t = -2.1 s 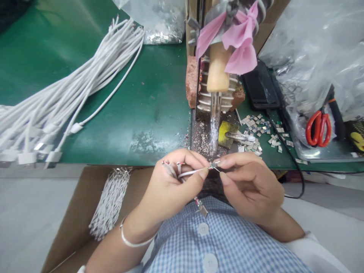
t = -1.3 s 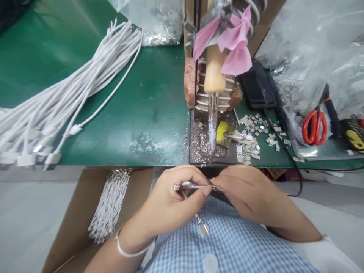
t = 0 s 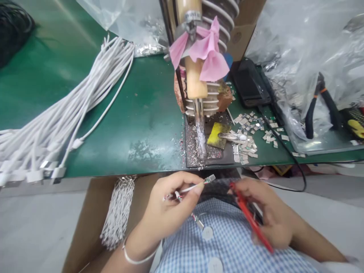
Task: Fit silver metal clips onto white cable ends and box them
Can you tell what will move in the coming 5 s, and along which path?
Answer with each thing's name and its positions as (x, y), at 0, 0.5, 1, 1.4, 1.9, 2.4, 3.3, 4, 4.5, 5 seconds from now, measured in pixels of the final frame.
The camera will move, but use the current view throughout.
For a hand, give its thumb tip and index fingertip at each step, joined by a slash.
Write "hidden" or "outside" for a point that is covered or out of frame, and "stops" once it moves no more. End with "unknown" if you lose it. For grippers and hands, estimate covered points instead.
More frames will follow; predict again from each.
small bunch of white cables: (185, 191) (185, 197) (183, 194) (184, 200) (187, 197) (189, 195) (188, 198) (186, 196) (187, 200) (198, 205)
red-handled scissors: (247, 212) (227, 204) (264, 194) (320, 128) stops
left hand: (200, 186)/(204, 189) (199, 192)/(205, 191) (197, 190)/(203, 186) (197, 185)/(204, 181) (196, 180)/(202, 175) (195, 176)/(201, 171) (196, 178)/(200, 174) (195, 178)/(200, 176) (195, 181)/(202, 180) (210, 192)/(213, 202)
right hand: (242, 230)/(243, 200) (223, 211)/(219, 198) (249, 192)/(252, 181) (336, 126)/(328, 126) (221, 177)/(220, 181) (217, 174)/(218, 182) (215, 177)/(216, 185) (216, 173)/(214, 182) (217, 177)/(215, 187) (237, 210)/(238, 223)

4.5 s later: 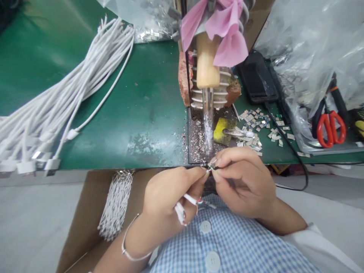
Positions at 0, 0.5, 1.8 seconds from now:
small bunch of white cables: (189, 198) (200, 204) (202, 203)
left hand: (197, 179)/(205, 178) (212, 190)/(215, 200) (213, 201)/(215, 203)
right hand: (221, 175)/(220, 185) (243, 210)/(245, 224) (226, 193)/(225, 205)

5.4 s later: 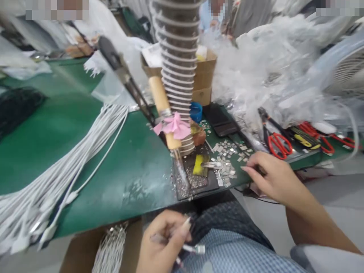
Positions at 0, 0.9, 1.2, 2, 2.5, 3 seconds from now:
small bunch of white cables: (181, 243) (186, 240) (180, 229) (159, 253) (180, 252) (192, 263)
silver metal connector clip: hidden (204, 217) (198, 209) hidden hidden hidden
thin solder wire: hidden hidden (206, 214) (214, 224) (207, 231) (212, 239)
left hand: (188, 219)/(187, 229) (197, 229)/(195, 238) (191, 218)/(189, 227) (174, 237)/(173, 247) (193, 243)/(196, 253) (203, 253)/(201, 255)
right hand: (244, 170)/(249, 175) (210, 219)/(210, 218) (214, 214)/(205, 217) (220, 222)/(223, 227) (197, 237)/(202, 244) (204, 237)/(203, 247)

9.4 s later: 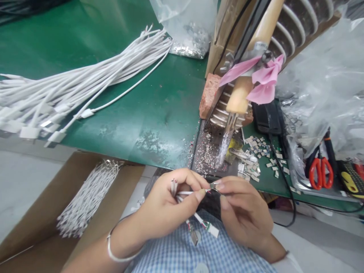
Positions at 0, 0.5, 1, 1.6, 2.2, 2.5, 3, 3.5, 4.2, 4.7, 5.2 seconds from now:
small bunch of white cables: (188, 196) (191, 190) (192, 182) (191, 182) (192, 183) (191, 183) (191, 183) (191, 183) (191, 186) (192, 188) (194, 185)
silver metal connector clip: (214, 186) (216, 181) (218, 173) (218, 175) (218, 174) (218, 174) (218, 175) (218, 175) (217, 179) stops
thin solder wire: (218, 193) (220, 186) (222, 180) (220, 180) (220, 179) (219, 179) (218, 180) (218, 180) (218, 185) stops
left hand: (204, 192)/(203, 199) (208, 186)/(205, 194) (209, 179)/(206, 186) (210, 180)/(208, 187) (210, 181)/(206, 189) (209, 181)/(206, 189) (209, 181)/(206, 190) (208, 180)/(205, 188) (206, 185)/(205, 193) (206, 188)/(206, 194) (204, 182)/(207, 190)
right hand: (226, 200)/(226, 205) (226, 195)/(226, 203) (225, 189)/(227, 194) (225, 190)/(226, 196) (225, 187)/(225, 192) (225, 189)/(224, 195) (224, 190)/(224, 194) (223, 189)/(223, 193) (224, 193)/(223, 198) (225, 197)/(226, 198) (225, 193)/(224, 196)

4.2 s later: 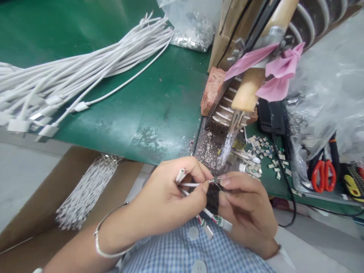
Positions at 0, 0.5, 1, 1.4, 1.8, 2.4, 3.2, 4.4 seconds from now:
small bunch of white cables: (191, 187) (191, 189) (193, 186) (192, 178) (191, 177) (189, 179) (190, 196) (187, 192)
left hand: (206, 187)/(205, 195) (205, 190)/(206, 196) (203, 183)/(206, 192) (203, 176)/(205, 187) (203, 177)/(205, 188) (198, 180)/(201, 188) (201, 189)/(205, 200) (198, 185)/(204, 193)
right hand: (225, 196)/(224, 202) (226, 198)/(226, 201) (225, 195)/(225, 200) (225, 188)/(224, 193) (225, 188)/(224, 192) (221, 190)/(221, 197) (228, 202)/(227, 210) (224, 196)/(222, 202)

